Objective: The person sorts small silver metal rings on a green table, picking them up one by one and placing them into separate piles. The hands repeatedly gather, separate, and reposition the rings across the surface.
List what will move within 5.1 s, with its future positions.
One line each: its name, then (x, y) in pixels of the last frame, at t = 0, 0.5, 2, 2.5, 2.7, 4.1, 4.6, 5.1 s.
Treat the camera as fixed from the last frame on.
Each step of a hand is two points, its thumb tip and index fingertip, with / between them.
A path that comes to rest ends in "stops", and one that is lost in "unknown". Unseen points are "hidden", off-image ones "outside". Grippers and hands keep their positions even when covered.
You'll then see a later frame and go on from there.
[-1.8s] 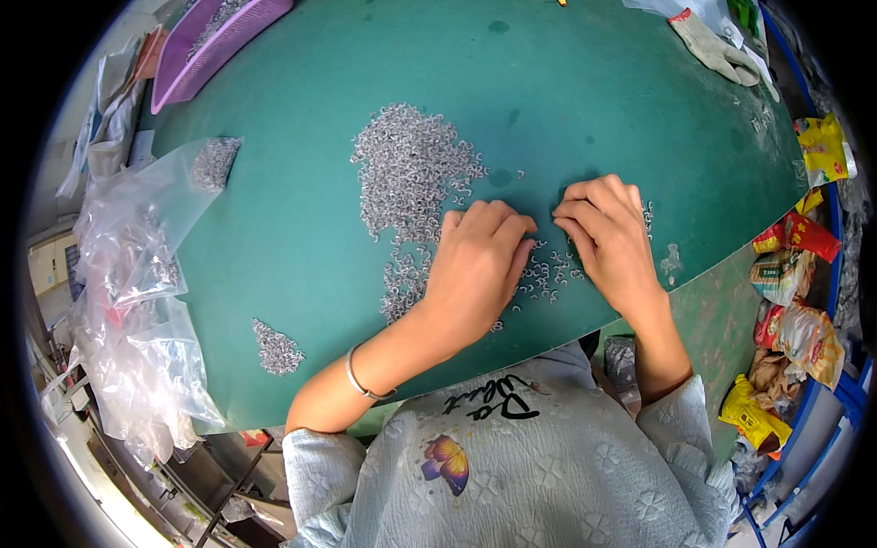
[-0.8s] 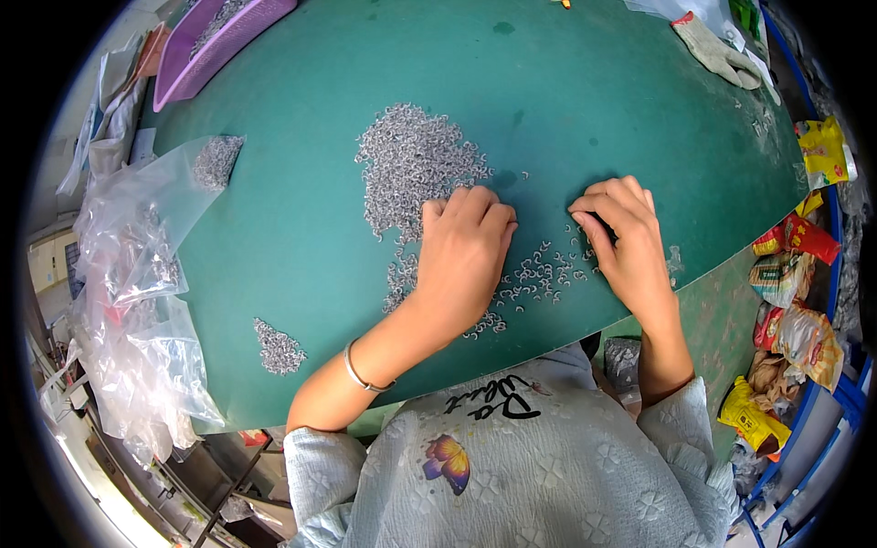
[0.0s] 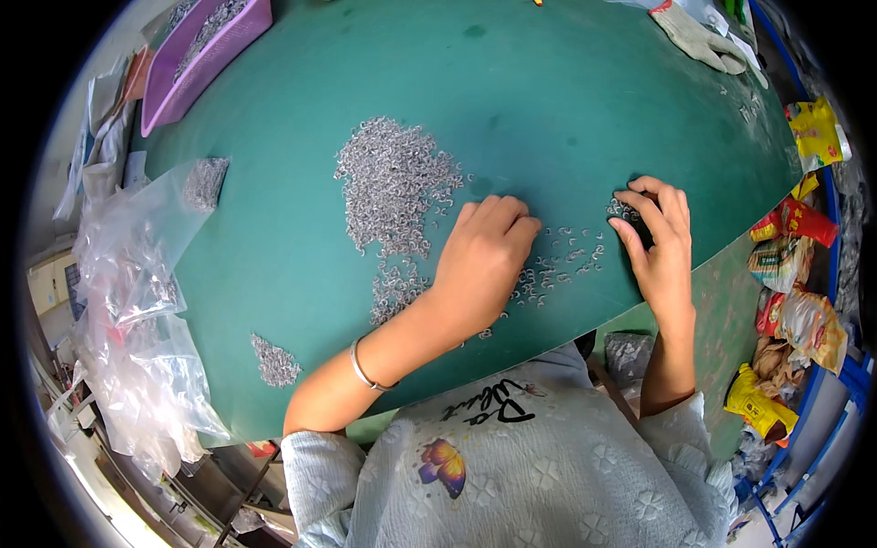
left hand: (525, 241)/(535, 228) (569, 256)/(593, 226) (573, 241)/(579, 227) (564, 235)/(566, 225) (559, 230)/(565, 215) (590, 249)/(601, 237) (600, 223)/(604, 215) (577, 218)/(578, 209)
right hand: (617, 220)/(624, 200) (629, 224)/(643, 207) (626, 225)/(637, 211) (613, 248)/(621, 237) (608, 252)/(615, 242) (635, 244)/(642, 231) (631, 237)/(639, 228) (627, 234)/(635, 228)

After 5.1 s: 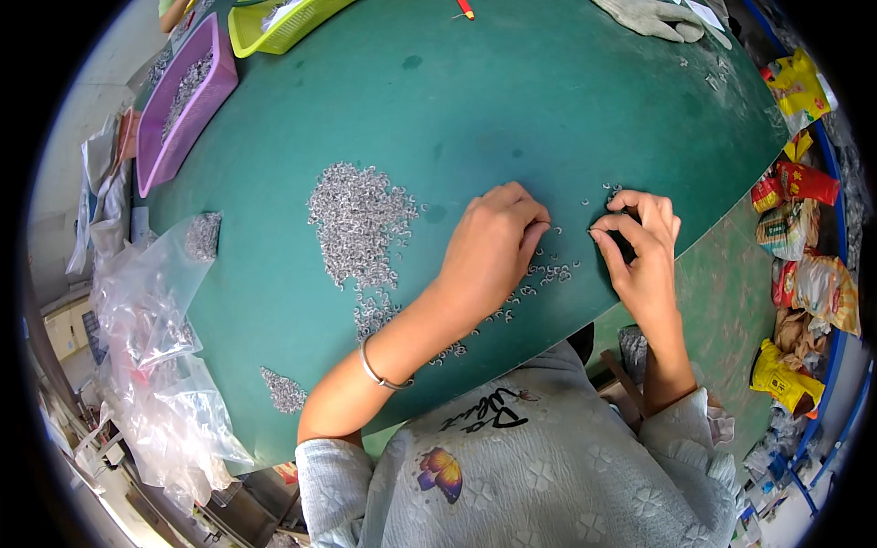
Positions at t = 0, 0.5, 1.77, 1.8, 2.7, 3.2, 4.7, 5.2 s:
left hand: (540, 227)/(540, 218) (538, 230)/(544, 218) (569, 290)/(586, 272) (565, 293)/(582, 276) (561, 226)/(570, 216) (570, 246)/(579, 234) (591, 231)/(600, 220) (568, 220)/(569, 211)
right hand: (597, 235)/(604, 227) (589, 210)/(594, 197) (633, 230)/(639, 213) (633, 232)/(638, 214) (622, 229)/(625, 217) (615, 255)/(622, 247) (611, 238)/(621, 226) (608, 252)/(615, 242)

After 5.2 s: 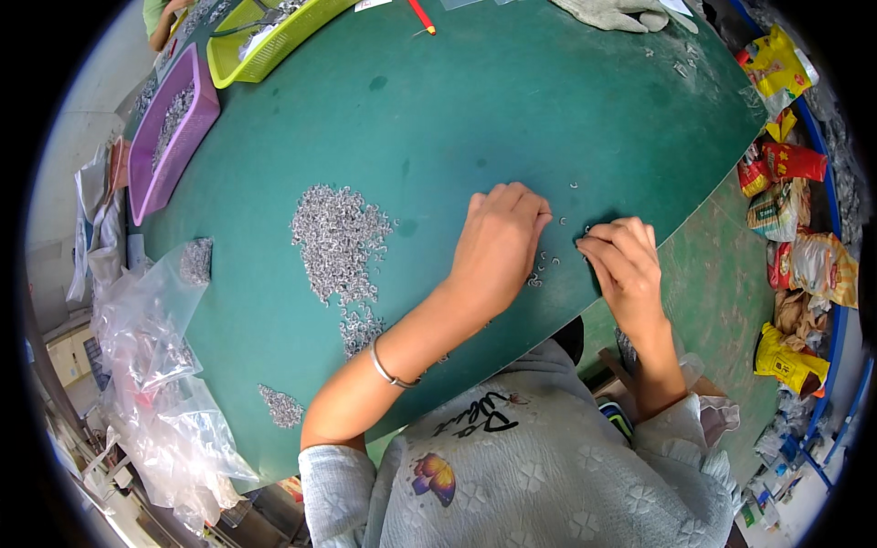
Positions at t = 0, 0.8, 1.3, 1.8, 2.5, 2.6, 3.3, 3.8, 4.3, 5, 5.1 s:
loose batch of silver metal rings: (539, 271) (539, 271) (539, 271) (539, 271) (458, 313) (445, 328) (373, 421) (376, 415) (382, 408) (366, 411) (348, 421)
left hand: (540, 222)/(541, 213) (553, 228)/(557, 219) (564, 209)/(565, 199) (558, 226)/(559, 219) (475, 415)/(488, 405) (464, 430)/(479, 421) (450, 348)/(503, 342) (449, 350)/(499, 336) (417, 344)/(374, 304) (296, 281)/(260, 249) (259, 333)/(234, 308)
right hand: (584, 250)/(589, 240) (591, 239)/(597, 229) (590, 231)/(598, 217) (594, 245)/(597, 233) (529, 277)/(554, 195) (508, 286)/(528, 202) (442, 341)/(420, 301) (452, 350)/(416, 304) (447, 346)/(420, 292) (430, 354)/(402, 299) (417, 367)/(381, 319)

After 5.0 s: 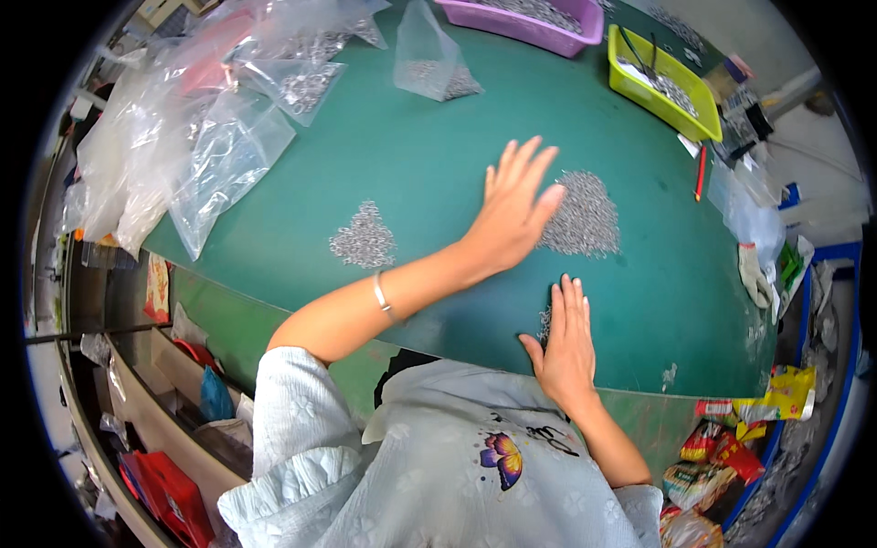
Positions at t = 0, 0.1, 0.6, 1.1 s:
loose batch of silver metal rings: (544, 325) (523, 318) (371, 239) (356, 229)
left hand: (555, 202)/(547, 155) (484, 183)/(470, 144) (292, 237)/(291, 208) (302, 241)/(297, 212)
right hand: (519, 337)/(556, 287) (501, 336)/(528, 282) (369, 285)/(391, 210) (349, 244)/(371, 200)

